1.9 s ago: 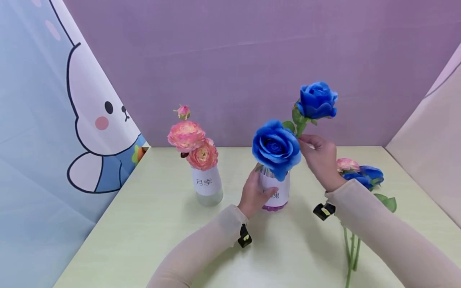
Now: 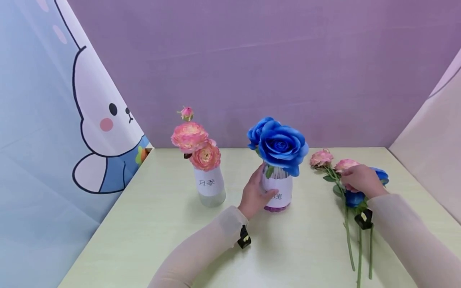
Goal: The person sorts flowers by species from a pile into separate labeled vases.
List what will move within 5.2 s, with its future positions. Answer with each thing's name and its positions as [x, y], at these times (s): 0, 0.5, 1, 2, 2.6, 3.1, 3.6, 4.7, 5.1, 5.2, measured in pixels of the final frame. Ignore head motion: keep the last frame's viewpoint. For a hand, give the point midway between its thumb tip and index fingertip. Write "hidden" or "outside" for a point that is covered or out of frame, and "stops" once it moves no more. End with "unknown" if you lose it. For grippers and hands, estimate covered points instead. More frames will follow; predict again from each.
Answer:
pink rose sprig with two blooms and a bud: [333, 175] [333, 175] [333, 175] [346, 159] [388, 131] [395, 129] [407, 147] [367, 191] [350, 204] [344, 208]
dark blue rose with thin stem: hidden hidden [360, 191] [340, 218] stops
left hand: [270, 175] [240, 187] [187, 169] [200, 165] [201, 170] stops

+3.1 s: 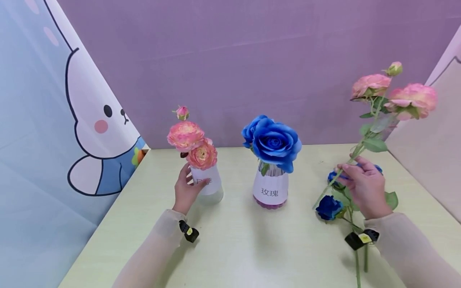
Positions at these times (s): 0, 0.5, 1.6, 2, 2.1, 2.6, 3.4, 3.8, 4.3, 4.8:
pink rose sprig with two blooms and a bud: [375, 122] [384, 138] [349, 180] [338, 195] [334, 199] [332, 204] [331, 189] [332, 186] [339, 191] [343, 198]
right hand: [344, 162] [319, 175] [270, 184] [250, 188] [243, 188] [240, 180] [238, 169] [237, 166] [245, 169] [253, 168]

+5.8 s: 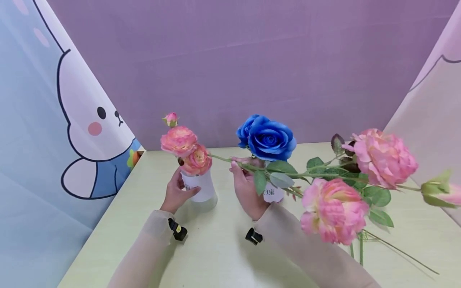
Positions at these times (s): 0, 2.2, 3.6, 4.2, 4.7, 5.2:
pink rose sprig with two blooms and a bud: [330, 175] [246, 94] [208, 103] [220, 110] [221, 116] [214, 125]
right hand: [230, 158] [202, 147] [193, 148] [199, 151] [205, 145] [207, 141]

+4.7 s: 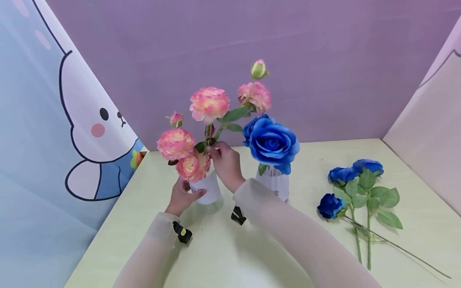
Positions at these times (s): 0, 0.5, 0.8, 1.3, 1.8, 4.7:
pink rose sprig with two blooms and a bud: [224, 117] [217, 126] stops
left hand: [199, 180] [199, 181] [198, 178] [207, 190] [247, 178] [269, 164]
right hand: [208, 147] [210, 142] [212, 147] [243, 193] [296, 200] unknown

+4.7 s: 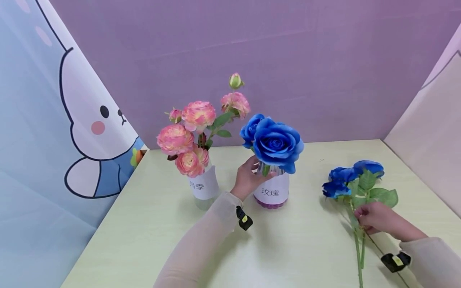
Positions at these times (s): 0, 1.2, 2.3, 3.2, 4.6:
dark blue rose with thin stem: hidden [379, 196] hidden [400, 123] [307, 101]

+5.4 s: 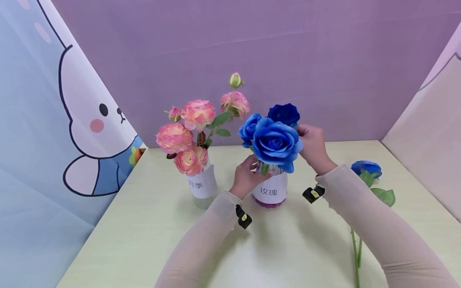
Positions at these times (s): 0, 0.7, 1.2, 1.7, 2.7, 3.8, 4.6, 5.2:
dark blue rose with thin stem: [285, 116] [294, 131] stops
blue rose with leafy stem: [341, 188] [341, 188] [341, 188] [341, 188] [343, 189] [357, 177] [359, 171] [390, 155]
right hand: [292, 137] [299, 147] [328, 165] [347, 205] [350, 219] [344, 193] [335, 184] [358, 160]

